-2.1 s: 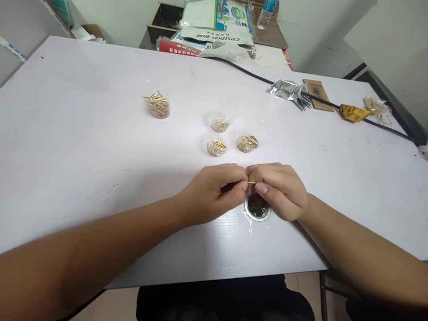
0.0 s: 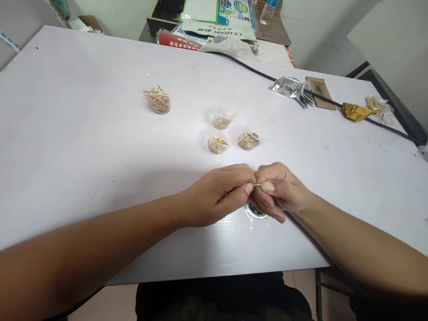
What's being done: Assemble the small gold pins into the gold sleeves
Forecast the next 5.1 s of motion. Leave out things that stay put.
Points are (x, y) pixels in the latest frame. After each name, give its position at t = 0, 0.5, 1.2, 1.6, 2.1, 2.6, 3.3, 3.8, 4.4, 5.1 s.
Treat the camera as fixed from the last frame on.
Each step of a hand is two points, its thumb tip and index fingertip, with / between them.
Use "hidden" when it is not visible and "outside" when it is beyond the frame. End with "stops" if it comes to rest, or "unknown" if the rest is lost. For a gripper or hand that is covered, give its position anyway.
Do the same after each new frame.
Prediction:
small gold sleeve: (257, 185) (257, 183) (256, 181) (252, 175) hidden hidden hidden (234, 171) (238, 166) (255, 165)
left hand: (252, 189)/(246, 201) (251, 188)/(244, 200) (250, 184)/(248, 197) (248, 173)/(238, 192) (247, 177)/(233, 190) (250, 170)/(238, 189) (223, 109)/(225, 115) (218, 111)/(219, 116) (253, 76)/(242, 81) (261, 159)/(248, 165)
right hand: (257, 185)/(272, 209) (256, 185)/(272, 207) (260, 176)/(258, 191) (255, 173)/(259, 186) (252, 177)/(256, 186) (250, 178)/(250, 170) (247, 170)/(237, 171) (239, 172)/(236, 177) (247, 171)/(240, 173) (260, 169)/(258, 175)

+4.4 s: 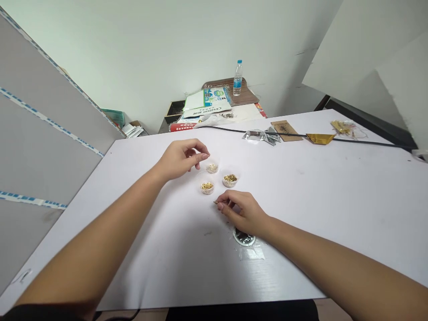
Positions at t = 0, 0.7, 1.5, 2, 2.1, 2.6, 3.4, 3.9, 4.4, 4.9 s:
left hand: (208, 154)/(207, 154) (220, 197)/(218, 201) (219, 203)/(219, 211) (218, 200)/(216, 209) (217, 199)/(215, 209) (218, 202)/(215, 209) (217, 204)/(215, 209) (218, 204)/(216, 208) (219, 208)/(220, 211) (220, 207)/(221, 210)
right hand: (221, 205)/(219, 207) (226, 203)/(226, 207) (225, 201)/(225, 208) (226, 201)/(226, 204) (226, 201)/(226, 205) (227, 202)/(225, 208) (226, 203)/(225, 207) (226, 201)/(225, 206) (228, 203)/(226, 208) (227, 203)/(227, 208)

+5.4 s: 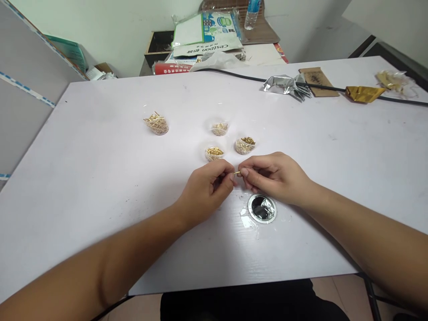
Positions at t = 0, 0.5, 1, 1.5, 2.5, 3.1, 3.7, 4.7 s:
right hand: (241, 176)/(240, 182) (238, 173)/(239, 182) (236, 170)/(240, 182) (238, 168)/(241, 181) (245, 172)/(242, 180) (250, 173)/(243, 182) (251, 175)/(243, 184) (245, 176)/(241, 178)

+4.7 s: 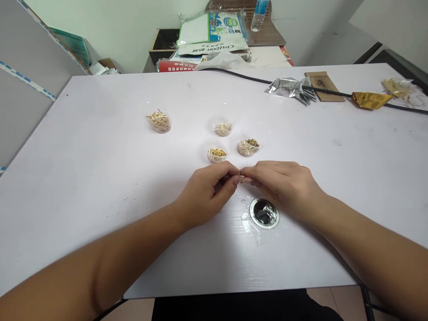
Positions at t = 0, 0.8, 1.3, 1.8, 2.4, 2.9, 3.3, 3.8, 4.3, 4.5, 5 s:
small gold sleeve: (243, 177) (240, 177) (240, 179) (243, 175) (243, 178) (243, 178) (247, 171) (244, 176) (243, 181) (245, 183) (245, 186)
thin gold pin: hidden (237, 176) (237, 178) (238, 173) (239, 178) (240, 178) (240, 177) (240, 176) (240, 182) (241, 183) (243, 186)
left hand: (240, 179)/(240, 185) (235, 176)/(233, 184) (235, 177)/(232, 186) (238, 173)/(233, 186) (238, 177)/(234, 189) (240, 177)/(237, 190) (242, 176)/(239, 185) (239, 176)/(235, 186) (239, 182)/(237, 191) (240, 186)/(238, 195) (236, 191)/(237, 196)
right hand: (249, 179)/(245, 181) (249, 180)/(243, 185) (249, 184)/(247, 190) (249, 179)/(247, 184) (251, 182)/(245, 183) (254, 182)/(251, 187) (255, 175)/(250, 180) (254, 180)/(249, 184) (255, 186)/(249, 187) (257, 187)/(256, 191) (256, 191)/(259, 195)

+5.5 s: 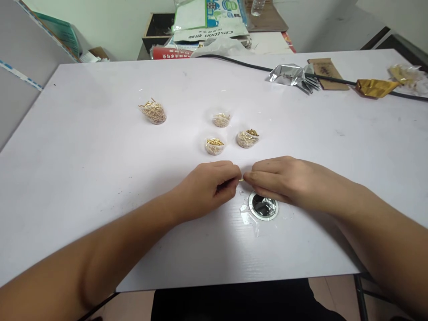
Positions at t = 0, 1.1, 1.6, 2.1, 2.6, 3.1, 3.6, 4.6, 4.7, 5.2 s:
small gold sleeve: (243, 180) (245, 171) (243, 171) (241, 170) (244, 172) (243, 172) (241, 171) hidden hidden hidden
left hand: (232, 183)/(233, 190) (237, 175)/(234, 184) (235, 175)/(232, 184) (234, 174)/(233, 183) (236, 175)/(234, 183) (236, 175)/(234, 183) (234, 175)/(234, 183) (126, 96)/(128, 103) (121, 95)/(129, 104) (182, 132)/(187, 129)
right hand: (252, 185)/(260, 192) (256, 172)/(270, 183) (250, 172)/(257, 184) (245, 170)/(252, 186) (250, 170)/(258, 185) (246, 171)/(260, 185) (244, 170)/(256, 185) (260, 162)/(241, 182) (262, 161)/(241, 182) (259, 159)/(240, 182)

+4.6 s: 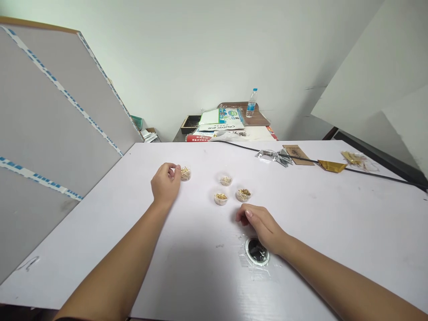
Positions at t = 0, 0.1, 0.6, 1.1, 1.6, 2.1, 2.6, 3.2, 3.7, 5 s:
left hand: (179, 168)/(178, 170) (177, 168)/(178, 171) (204, 188)/(207, 186) (208, 192)/(211, 188) (209, 192)/(212, 189) (209, 192)/(212, 188) (222, 190)/(226, 194) (216, 192)/(219, 196) (220, 187)/(222, 192) (237, 200)/(233, 216)
right hand: (247, 210)/(239, 224) (248, 209)/(240, 224) (247, 208)/(239, 225) (244, 222)/(233, 222) (255, 228)/(265, 234) (252, 222)/(246, 230) (246, 192)/(246, 191) (248, 190)/(243, 190) (241, 180)/(243, 181) (237, 208)/(239, 212)

